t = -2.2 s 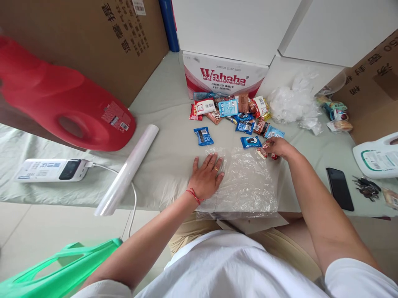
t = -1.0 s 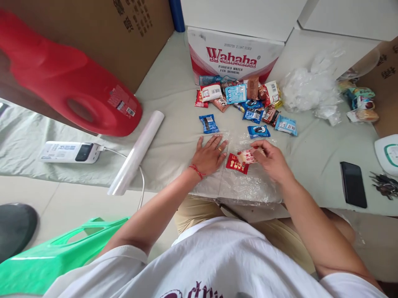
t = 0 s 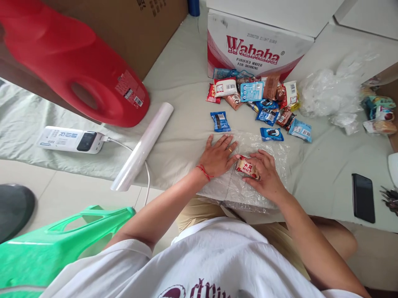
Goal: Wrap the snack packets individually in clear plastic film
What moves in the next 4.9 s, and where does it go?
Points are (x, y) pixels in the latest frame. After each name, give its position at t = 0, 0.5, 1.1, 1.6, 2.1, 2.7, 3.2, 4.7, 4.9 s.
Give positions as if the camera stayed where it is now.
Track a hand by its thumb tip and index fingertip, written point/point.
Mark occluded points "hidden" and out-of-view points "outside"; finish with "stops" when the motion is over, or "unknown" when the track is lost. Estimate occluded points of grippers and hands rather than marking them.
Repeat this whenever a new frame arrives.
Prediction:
red snack packet: (213, 94) (213, 94) (217, 99) (254, 165) (237, 174) (242, 171) stops
left hand: (238, 156)/(238, 143) (235, 154)/(237, 144) (235, 154)/(237, 144) (235, 155)/(237, 144) (234, 155)/(237, 144) (226, 155)/(230, 142) (219, 179)/(235, 173) (227, 187)/(225, 188) (219, 176)/(220, 178)
right hand: (243, 179)/(244, 163) (227, 110)/(224, 111) (220, 95)/(218, 97) (253, 155)/(249, 152) (237, 181)/(240, 169) (253, 203)/(253, 193) (265, 205)/(258, 202) (271, 203)/(263, 202) (276, 193)/(271, 193)

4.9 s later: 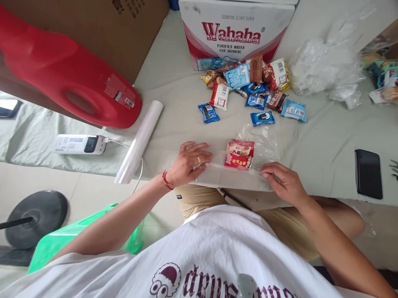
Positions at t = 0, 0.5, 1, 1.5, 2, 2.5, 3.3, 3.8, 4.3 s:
clear plastic film sheet: (246, 156) (245, 150) (245, 153) (242, 150) (236, 150) (240, 152) (242, 149) (247, 151) (240, 146)
red snack packet: (238, 161) (238, 161) (238, 161) (238, 161) (238, 161) (231, 156) (234, 150) (238, 152) (239, 148)
left hand: (208, 163)/(211, 166) (208, 145)/(207, 149) (207, 147)/(209, 147) (216, 146)/(210, 126) (218, 138)/(218, 138) (212, 134)/(211, 138) (224, 141)/(222, 142) (234, 148)/(237, 145) (239, 150)/(236, 147)
right hand: (266, 174)/(261, 175) (262, 152)/(259, 152) (239, 137)/(230, 138) (225, 119)/(233, 125) (225, 124)/(228, 130) (222, 149)/(220, 143) (219, 167)/(217, 158) (264, 150)/(274, 140) (243, 151)/(241, 152)

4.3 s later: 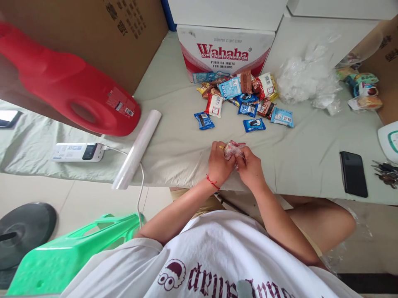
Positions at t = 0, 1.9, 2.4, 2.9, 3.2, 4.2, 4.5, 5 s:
clear plastic film sheet: (234, 150) (355, 99) (349, 86) (344, 86) hidden hidden (350, 88) (341, 83)
cream and red snack packet: (234, 149) (356, 103) (350, 90) hidden hidden hidden hidden hidden
heap of crumpled film wads: (308, 79) (308, 79) (308, 79) (308, 79) (308, 79) (300, 89) (298, 91) (298, 92)
left hand: (233, 154)/(230, 151) (275, 168)/(276, 172) (274, 170)/(274, 172) (272, 177)/(270, 175) (273, 177)/(271, 175) (270, 172)/(274, 173) stops
right hand: (236, 154)/(234, 155) (350, 95)/(351, 94) (333, 77)/(336, 78) (334, 96)/(334, 93) (338, 86)/(338, 86) unknown

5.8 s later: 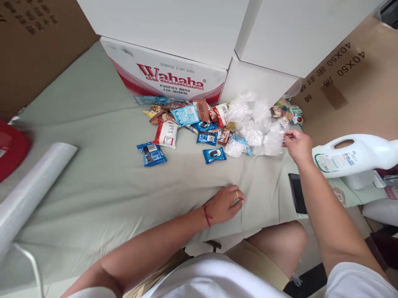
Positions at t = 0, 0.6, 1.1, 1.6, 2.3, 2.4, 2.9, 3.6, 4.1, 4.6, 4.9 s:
clear plastic film sheet: (275, 139) (255, 171) (265, 183) (234, 197) (228, 207) (230, 209) (210, 216) (218, 206) (205, 218) (205, 203) (207, 199)
small wad of clear film: (234, 148) (226, 168) (211, 155) stops
left hand: (242, 202)/(243, 204) (229, 172)/(222, 172) (217, 161)/(203, 146) (224, 201)/(212, 200) (227, 212)/(216, 216) (218, 207)/(208, 209) (179, 198)/(173, 193) (201, 201)/(189, 181) (165, 201)/(159, 200) (156, 213)/(163, 207) (195, 187)/(202, 178)
right hand: (281, 137)/(283, 136) (254, 185)/(256, 180) (269, 204)/(274, 202) (253, 207)/(252, 203) (239, 207)/(236, 206) (256, 201)/(248, 203) (279, 202)/(279, 202) (236, 219)/(236, 213) (235, 208)/(238, 200) (222, 166)/(223, 166) (209, 225)/(200, 210)

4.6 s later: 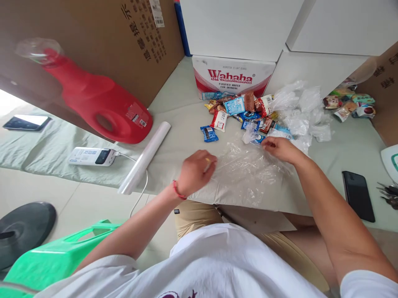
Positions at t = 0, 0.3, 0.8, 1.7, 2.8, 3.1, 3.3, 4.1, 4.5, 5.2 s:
white and red snack packet: (265, 105) (265, 105) (265, 105) (264, 102) (241, 176) stops
light blue snack packet: (235, 105) (235, 105) (235, 105) (235, 105) (235, 105) (231, 117) (229, 115) (235, 172) (236, 172) (239, 169)
left hand: (214, 165)/(218, 164) (238, 160)/(243, 155) (225, 162)/(227, 164) (231, 169)/(229, 151) (225, 160)/(227, 150) (225, 160)/(227, 150) (225, 161)/(227, 150) (217, 164)/(220, 150) (215, 164)/(216, 150) (226, 181)/(249, 181)
right hand: (262, 146)/(263, 147) (248, 186)/(242, 174) (266, 203)/(257, 199) (261, 113)/(271, 102) (252, 118)/(249, 119) (233, 114)/(225, 108) (232, 118)/(226, 107) (235, 182)/(231, 166) (238, 184)/(234, 162) (241, 216)/(240, 196)

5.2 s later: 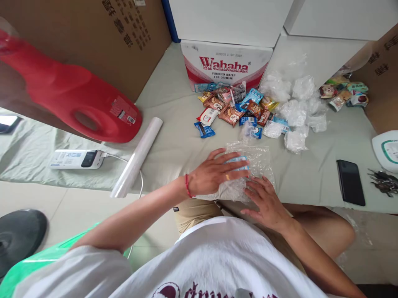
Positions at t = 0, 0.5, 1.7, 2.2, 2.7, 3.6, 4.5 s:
clear plastic film sheet: (243, 172) (241, 173) (241, 170) (239, 164) (243, 164) (243, 165) (238, 159)
light blue snack packet: (238, 164) (236, 165) (236, 165) (236, 165) (236, 165) (236, 165) (232, 158)
left hand: (226, 177)/(249, 176) (210, 177)/(216, 177) (213, 192)/(222, 169) (208, 162)/(206, 171) (219, 178)/(217, 166) (220, 160)/(216, 153) (211, 152)/(213, 147)
right hand: (242, 210)/(240, 190) (262, 202)/(251, 197) (261, 162)/(261, 165) (263, 157)/(266, 162) (264, 158)/(269, 164) (228, 148)/(227, 145) (230, 169)/(221, 165)

